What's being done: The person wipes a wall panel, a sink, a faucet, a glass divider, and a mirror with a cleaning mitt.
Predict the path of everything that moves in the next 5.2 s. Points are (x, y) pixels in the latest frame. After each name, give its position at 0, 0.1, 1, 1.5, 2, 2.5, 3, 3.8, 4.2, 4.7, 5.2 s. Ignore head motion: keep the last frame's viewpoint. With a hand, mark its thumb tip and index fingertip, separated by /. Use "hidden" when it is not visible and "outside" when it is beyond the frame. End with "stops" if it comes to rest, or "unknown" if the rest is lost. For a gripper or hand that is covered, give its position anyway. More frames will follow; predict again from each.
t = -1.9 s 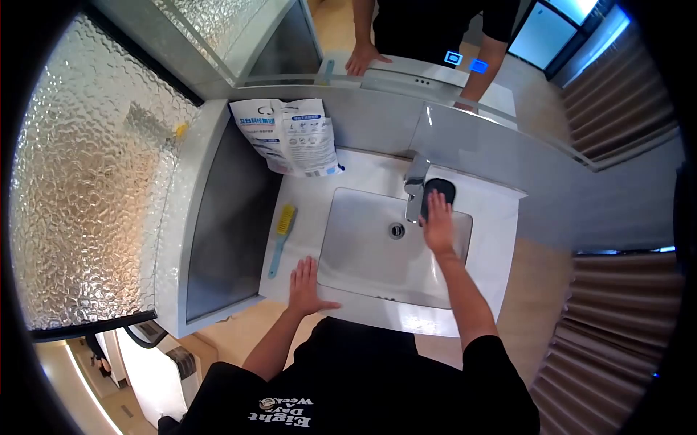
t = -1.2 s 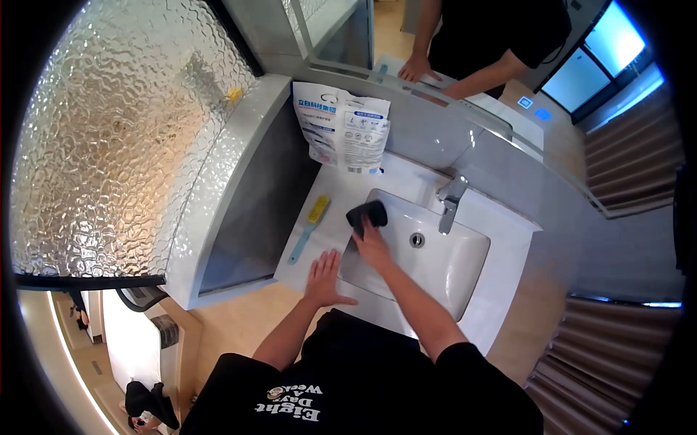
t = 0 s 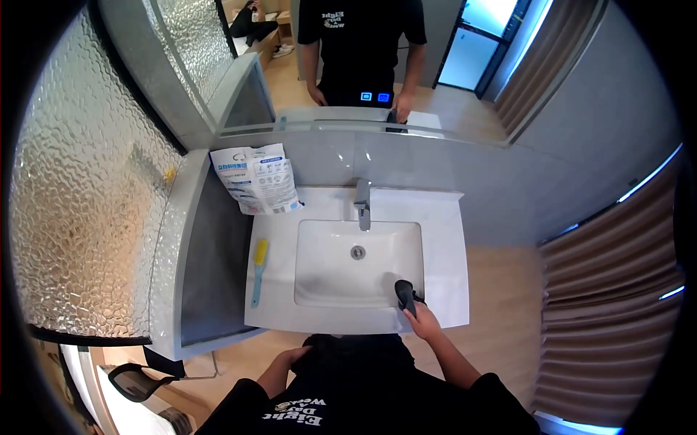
gray and purple cleaning mitt: (406, 296) (406, 296) (394, 302) (394, 303) (395, 301) (392, 298) (388, 299) (368, 302) (408, 319) (449, 336) (335, 315)
left hand: (316, 350)/(320, 357) (316, 353)/(320, 359) (322, 401)/(327, 401) (333, 374)/(333, 373) (328, 374)/(328, 373) (299, 372)/(300, 370) (292, 369)/(295, 367) (333, 334)/(329, 315) (404, 329)/(401, 323) (436, 331)/(436, 320) (315, 313)/(315, 305)
right hand: (405, 311)/(407, 304) (405, 311)/(407, 304) (395, 315)/(398, 308) (394, 315)/(397, 308) (394, 314)/(398, 306) (387, 309)/(393, 306) (381, 310)/(390, 303) (383, 303)/(367, 297) (412, 325)/(398, 316) (445, 339)/(464, 335) (336, 318)/(345, 305)

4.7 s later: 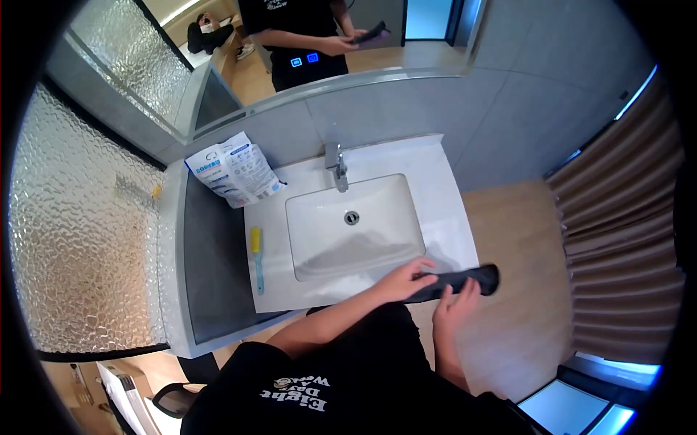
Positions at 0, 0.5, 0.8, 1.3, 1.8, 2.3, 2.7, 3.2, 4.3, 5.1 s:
gray and purple cleaning mitt: (452, 283) (336, 284) (323, 282) (376, 274) (353, 274) (407, 271) (443, 266) (425, 267) (436, 235) (388, 172)
left hand: (434, 279)/(433, 267) (316, 286)/(314, 277) (306, 287)/(294, 269) (327, 290)/(315, 269) (321, 282)/(318, 275) (322, 287)/(317, 276) (354, 279)/(354, 264) (422, 271)/(415, 262) (324, 274)/(318, 265) (322, 273)/(321, 273)
right hand: (449, 287)/(469, 279) (337, 286)/(345, 272) (327, 283)/(336, 279) (377, 287)/(373, 267) (355, 282)/(349, 271) (424, 288)/(423, 277) (437, 281)/(433, 286) (419, 278)/(409, 270) (420, 241)/(435, 223) (376, 182)/(374, 173)

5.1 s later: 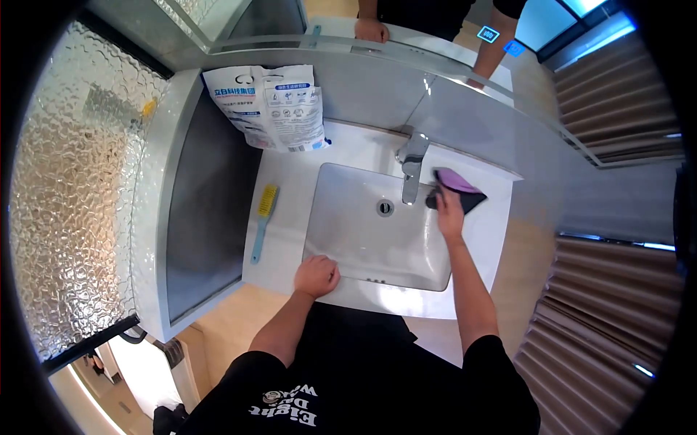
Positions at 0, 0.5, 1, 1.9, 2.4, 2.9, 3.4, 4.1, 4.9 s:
gray and purple cleaning mitt: (456, 192) (344, 228) (392, 273) (397, 281) (398, 279) (460, 240) (416, 187) (415, 177) (413, 187)
left hand: (335, 270)/(333, 269) (334, 271)/(330, 272) (390, 285)/(384, 279) (385, 275)/(380, 268) (413, 292)/(406, 282) (411, 281)/(415, 269) (410, 177)/(416, 155) (408, 173)/(419, 156) (383, 208)/(398, 183)
right hand: (438, 196)/(440, 183) (356, 233)/(353, 215) (402, 277)/(404, 257) (412, 285)/(412, 266) (394, 289)/(389, 275) (458, 224)/(463, 209) (406, 168)/(411, 163) (401, 173)/(408, 171) (398, 177)/(409, 164)

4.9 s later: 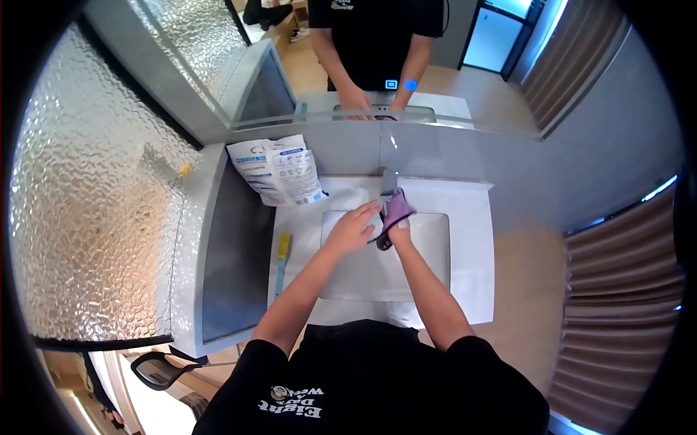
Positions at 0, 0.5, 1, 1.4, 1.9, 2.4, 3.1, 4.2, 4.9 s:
gray and purple cleaning mitt: (395, 213) (419, 294) (371, 307) (323, 300) (320, 305) (328, 306) (328, 323) (420, 315) (481, 295)
left hand: (370, 228)/(378, 207) (326, 302)/(327, 290) (313, 322)/(312, 296) (310, 324)/(306, 294) (317, 322)/(305, 300) (316, 320)/(316, 316) (310, 304)/(311, 290) (358, 326)/(355, 303) (386, 339)/(379, 341)
right hand: (382, 207)/(389, 196) (408, 285)/(411, 283) (366, 306)/(369, 291) (323, 313)/(324, 302) (328, 324)/(333, 301) (328, 297)/(337, 296) (338, 316)/(347, 304) (415, 330)/(416, 310) (478, 303)/(491, 287)

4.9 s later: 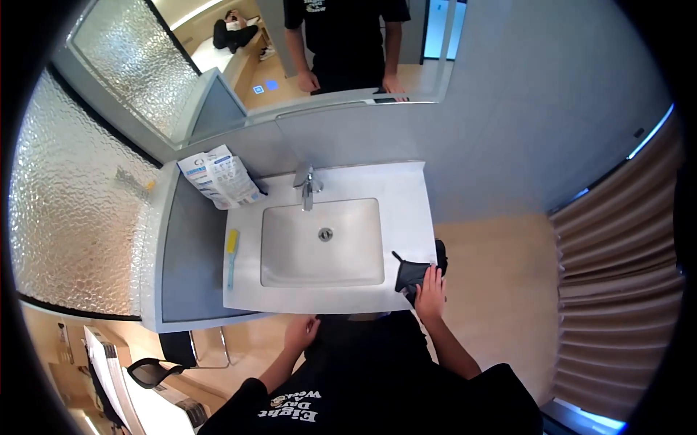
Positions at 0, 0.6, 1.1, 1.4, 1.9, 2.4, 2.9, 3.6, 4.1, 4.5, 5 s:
gray and purple cleaning mitt: (420, 277) (418, 266) (407, 281) (388, 290) (380, 293) (371, 295) (362, 296) (348, 298) (298, 300) (296, 299) (357, 298)
left hand: (319, 323)/(314, 325) (295, 359)/(297, 360) (289, 337)/(292, 334) (279, 333)/(283, 329) (262, 339)/(267, 335) (270, 338)/(275, 334) (264, 338)/(269, 333) (237, 347)/(239, 348) (283, 293)/(276, 279) (274, 301)/(270, 282) (274, 306)/(269, 286)
right hand: (418, 285)/(430, 268) (413, 273)/(423, 255) (393, 284)/(403, 268) (371, 293)/(380, 278) unknown

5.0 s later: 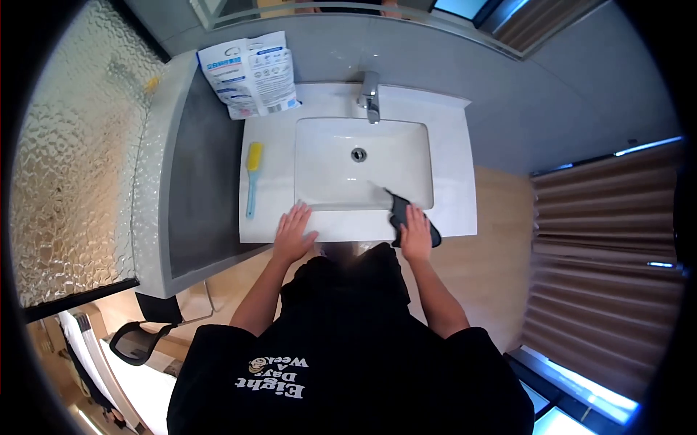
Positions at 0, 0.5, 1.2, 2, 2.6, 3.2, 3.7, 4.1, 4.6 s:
gray and purple cleaning mitt: (413, 222) (452, 218) (465, 181) (463, 198) (311, 275) (230, 294) (199, 283) (193, 292) (183, 297)
left hand: (317, 234)/(309, 210) (324, 233)/(301, 212) (351, 233)/(324, 216) (351, 273)/(335, 256) (320, 278)/(315, 278) (266, 301)/(262, 292) (158, 277)/(153, 260) (159, 281)/(152, 264) (153, 287)/(145, 267)
right hand: (402, 225)/(410, 206) (443, 219)/(457, 205) (465, 159)/(471, 149) (465, 209)/(469, 198) (322, 279)/(322, 267) (251, 285)/(242, 276) (188, 294)/(180, 279) (174, 289)/(172, 268) (173, 303)/(170, 280)

